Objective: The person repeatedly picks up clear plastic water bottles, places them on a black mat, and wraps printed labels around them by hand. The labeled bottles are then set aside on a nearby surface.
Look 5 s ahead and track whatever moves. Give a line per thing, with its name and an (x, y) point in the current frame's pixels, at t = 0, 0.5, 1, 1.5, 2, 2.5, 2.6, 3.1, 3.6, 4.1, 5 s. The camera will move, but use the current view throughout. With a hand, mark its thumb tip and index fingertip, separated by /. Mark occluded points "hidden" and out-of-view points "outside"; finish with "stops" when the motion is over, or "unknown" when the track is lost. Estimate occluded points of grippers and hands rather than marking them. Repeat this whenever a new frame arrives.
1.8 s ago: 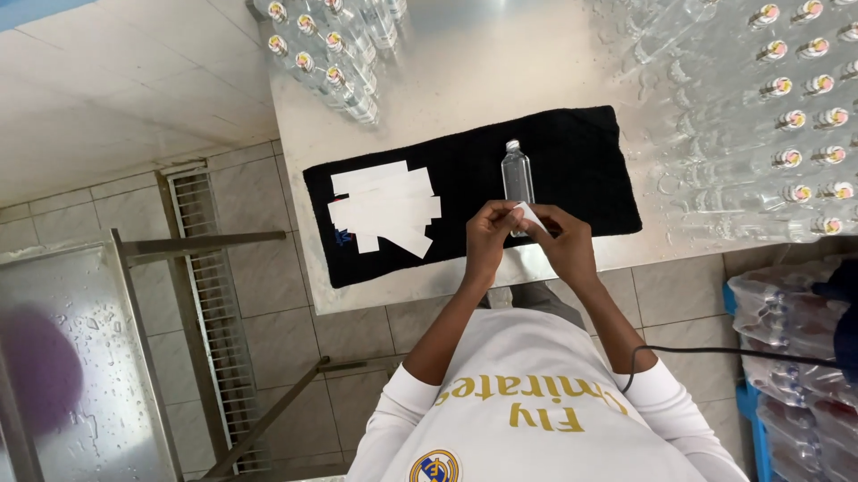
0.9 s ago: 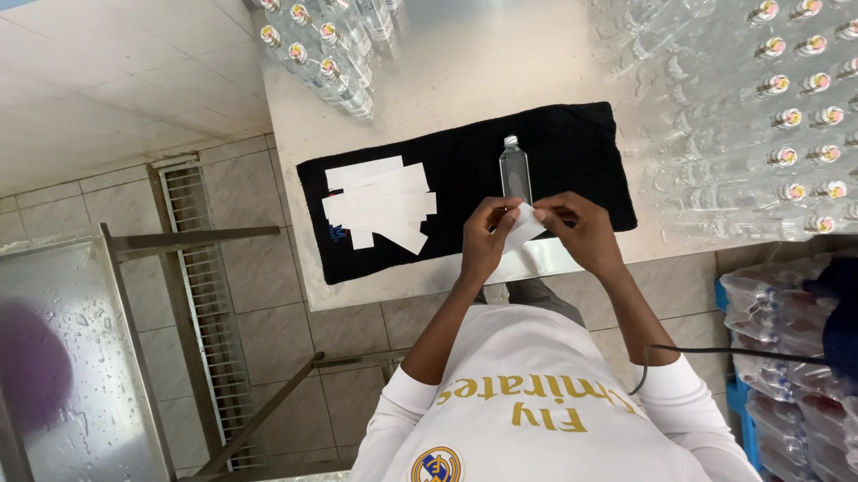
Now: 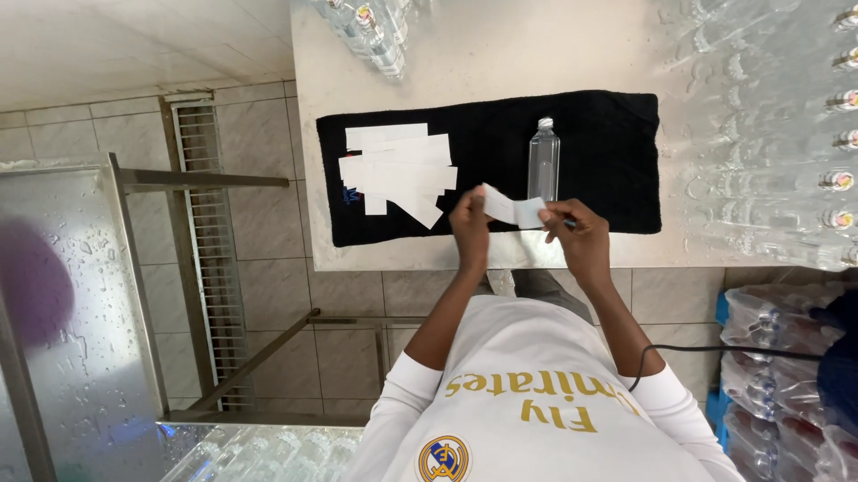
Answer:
clear plastic water bottle: (543, 167) (543, 167) (543, 167) (543, 167) (543, 167) (543, 167) (543, 167) (542, 169) (547, 166) (534, 183) (611, 182)
blue and white printed label: (523, 212) (557, 180) (533, 205) (550, 201) (543, 204) (543, 203) (543, 203) (537, 203) (556, 200) (551, 209) (558, 170)
white backing paper strip: (497, 205) (401, 166) (408, 169) hidden hidden hidden hidden hidden hidden hidden hidden
left hand: (478, 192)/(487, 191) (409, 179)/(405, 177) (511, 196)/(505, 199) (530, 204)/(525, 207) (527, 204)/(492, 198) (526, 207)/(505, 200) (527, 206)/(511, 201) (525, 205)/(504, 198) (525, 183)/(495, 178) (551, 176)/(520, 162) (573, 208)/(558, 172)
right hand: (544, 214)/(546, 206) (570, 214)/(567, 208) (575, 247)/(580, 215) (570, 207)/(570, 209) (565, 198)/(566, 201) (565, 199)/(566, 202) (565, 199)/(565, 203) (556, 201)/(559, 204) (553, 209)/(586, 186) (537, 222)/(567, 180) (579, 189)/(608, 159)

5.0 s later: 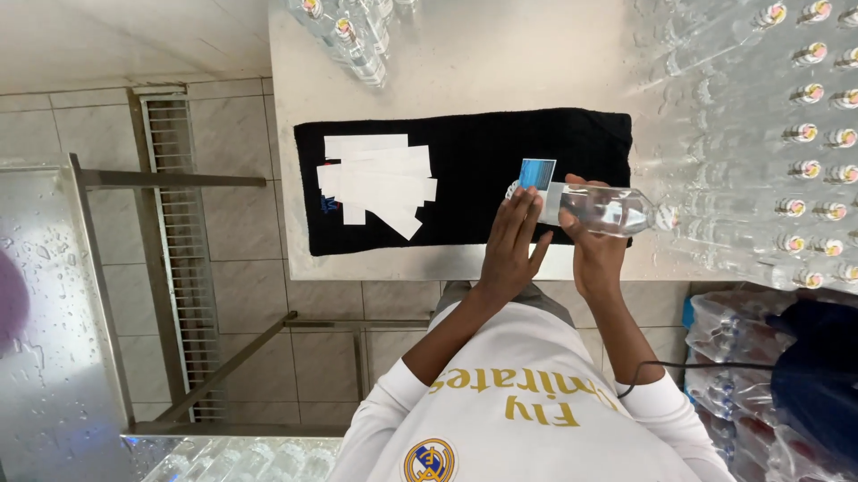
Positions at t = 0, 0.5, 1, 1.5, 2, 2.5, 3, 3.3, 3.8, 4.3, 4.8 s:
clear plastic water bottle: (590, 209) (529, 220) (427, 46) (375, 15) stops
clear plastic water bottle: hidden hidden hidden hidden hidden (762, 58) (723, 76) (567, 165) (505, 191) (575, 189) (600, 188)
blue and white printed label: (539, 191) (502, 215) (427, 63) (398, 4) stops
blue and white printed label: hidden hidden hidden hidden hidden outside outside (787, 173) (643, 219) (677, 257) (713, 250)
white backing paper strip: hidden hidden hidden hidden hidden hidden hidden (786, 173) (642, 219) (677, 257) (712, 250)
left hand: (553, 229)/(539, 196) (515, 227)/(494, 191) (402, 262)/(385, 248) (440, 225)/(430, 205) (674, 187)/(685, 176) (757, 53)/outside (731, 67)/(728, 42) (570, 103)/(549, 99) (521, 131)/(493, 132) (569, 158)/(579, 137) (621, 167)/(585, 133)
right hand: (559, 214)/(587, 185) (498, 249)/(507, 200) (414, 60)/(440, 14) (402, 42)/outside (724, 141)/(737, 100) outside outside (806, 197)/(809, 192) (664, 228)/(666, 221) (694, 266)/(696, 260) (726, 260)/(730, 255)

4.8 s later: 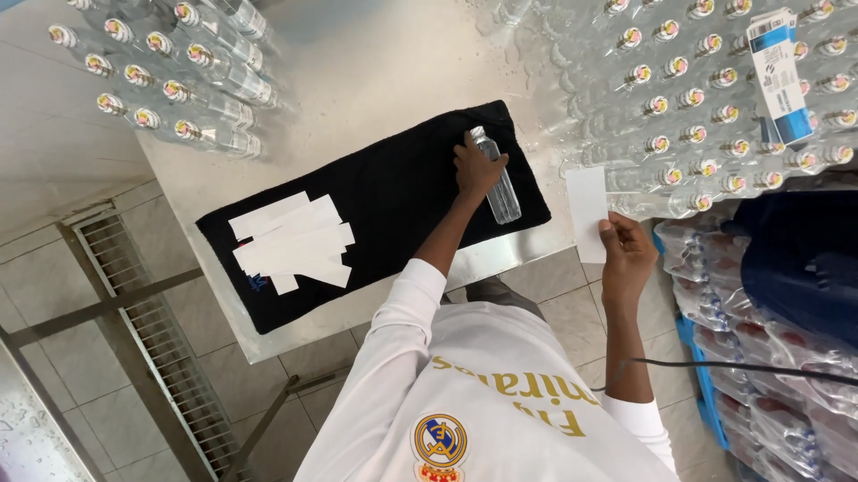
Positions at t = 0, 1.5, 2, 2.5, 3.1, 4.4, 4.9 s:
clear plastic water bottle: (496, 178) (416, 208) stops
blue and white printed label: (589, 214) (438, 242) (454, 257) (407, 253) (411, 239) (395, 253) (433, 225)
white backing paper strip: (589, 214) (438, 241) (437, 255) (406, 251) (411, 234) hidden hidden
left hand: (505, 153)/(464, 132) (418, 237)/(415, 224) (415, 249)/(412, 240) (395, 240)/(386, 222) (424, 269)/(420, 241) (391, 246)/(397, 242) (417, 240)/(423, 241)
right hand: (602, 220)/(606, 212) (425, 249)/(426, 223) (450, 237)/(453, 230) (456, 245)/(458, 237) (428, 249)/(432, 244) (436, 282)/(421, 284) (475, 248)/(457, 235)

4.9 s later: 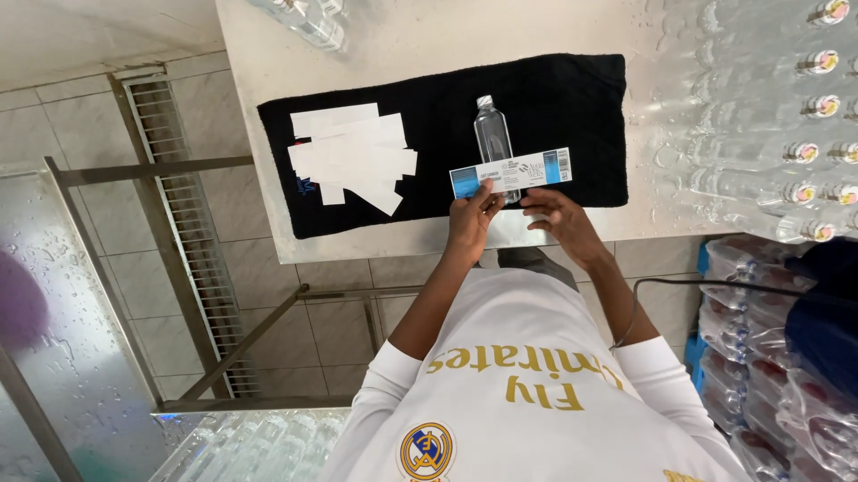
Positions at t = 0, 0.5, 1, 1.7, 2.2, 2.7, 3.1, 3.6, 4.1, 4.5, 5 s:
clear plastic water bottle: (495, 147) (495, 147) (495, 147) (495, 147) (494, 148) (452, 184) (459, 192) (491, 186) (545, 211) (523, 221) (393, 30)
blue and white printed label: (511, 173) (505, 184) (505, 184) (503, 184) (498, 180) (496, 191) (487, 209) (455, 193) (503, 194) (492, 202) (390, 45)
left hand: (489, 184)/(493, 187) (487, 193)/(471, 189) (488, 191)/(462, 192) (491, 187)/(481, 191) (488, 186)/(483, 185) (450, 162)/(435, 150) (472, 176)/(449, 161) (530, 214)/(492, 163) (516, 211)/(495, 176) (506, 207)/(481, 169) (389, 236)/(367, 219)
right hand: (554, 209)/(532, 190) (521, 178)/(527, 184) (522, 177)/(526, 183) (517, 180)/(520, 182) (498, 185)/(528, 169) (490, 218)/(527, 161) (466, 223)/(485, 172) (493, 226)/(516, 179) (505, 228)/(544, 181) (484, 243)/(511, 196) (381, 46)/(393, 1)

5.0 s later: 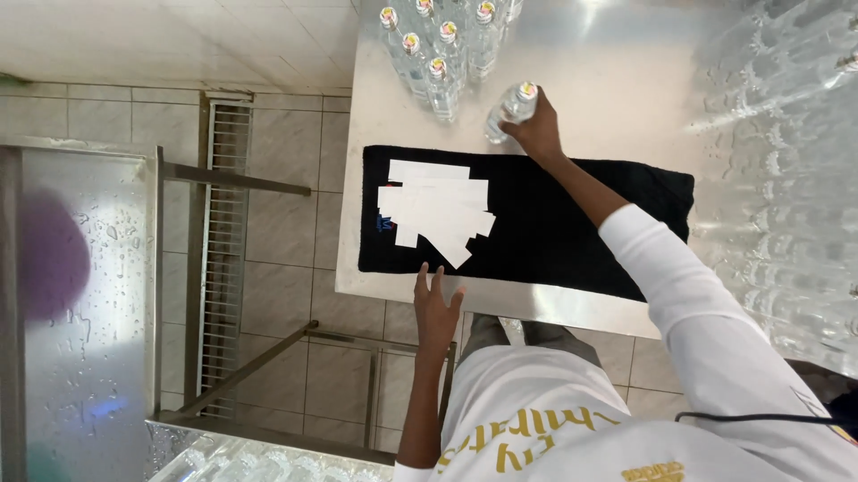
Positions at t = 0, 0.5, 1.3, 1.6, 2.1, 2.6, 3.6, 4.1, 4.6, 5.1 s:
clear plastic water bottle: (512, 114) (475, 84) stops
clear plastic water bottle: hidden hidden (783, 125) (697, 161) (542, 247) (565, 235) stops
blue and white printed label: (503, 125) (473, 89) stops
blue and white printed label: hidden hidden outside outside (741, 240) (643, 263) (605, 282) (582, 289) (589, 283) (600, 272)
white backing paper strip: hidden hidden hidden hidden (768, 243) (658, 267) (610, 287) (573, 260) (588, 286) (600, 280)
left hand: (463, 286)/(441, 266) (511, 262)/(506, 239) (796, 103)/(816, 72) (709, 144)/(695, 125) (557, 191)/(534, 190) (615, 218)/(616, 209) (594, 269)/(592, 263) (557, 236)/(558, 225) (595, 268)/(597, 248) (599, 279)/(607, 260)
right hand: (498, 124)/(518, 92) (554, 123)/(572, 91) outside outside (761, 264)/(764, 256) (664, 281)/(670, 272) (600, 275)/(609, 260) (607, 317)/(607, 311) (609, 283)/(608, 278) (600, 281)/(598, 275)

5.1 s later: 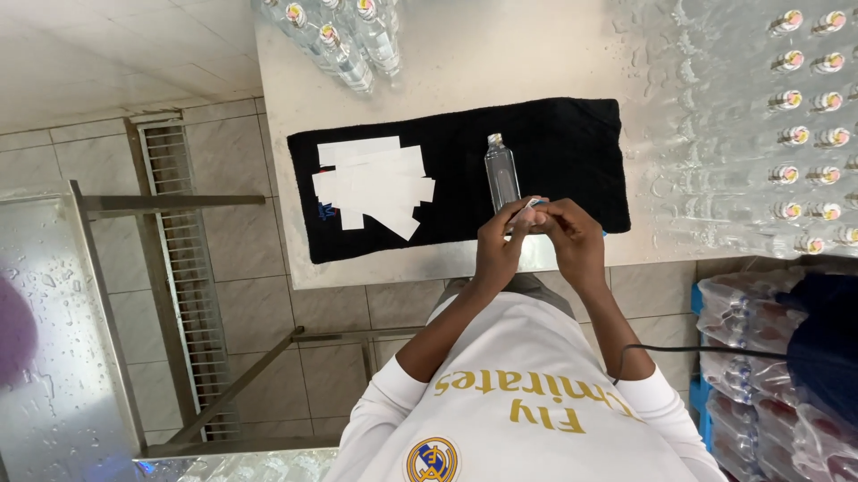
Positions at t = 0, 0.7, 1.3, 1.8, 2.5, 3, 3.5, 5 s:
clear plastic water bottle: (503, 179) (503, 179) (503, 179) (503, 179) (503, 179) (537, 171) (502, 179) (504, 182)
blue and white printed label: (534, 206) (535, 180) (486, 208) (424, 197) (381, 221) (450, 200) (466, 202) (509, 212)
white backing paper strip: (527, 212) (365, 183) (371, 180) hidden hidden hidden hidden hidden
left hand: (532, 213)/(538, 193) (352, 183)/(352, 176) (478, 201)/(476, 199) (406, 197)/(405, 202) (365, 223)/(366, 228) (431, 197)/(428, 206) (452, 204)/(452, 212) (497, 211)/(490, 220)
right hand: (534, 214)/(532, 210) (588, 184)/(585, 180) (540, 232)/(534, 224) (479, 239)/(495, 209) (543, 221)/(553, 206) (523, 205)/(553, 176) (496, 215)/(518, 185) (522, 212)/(526, 215)

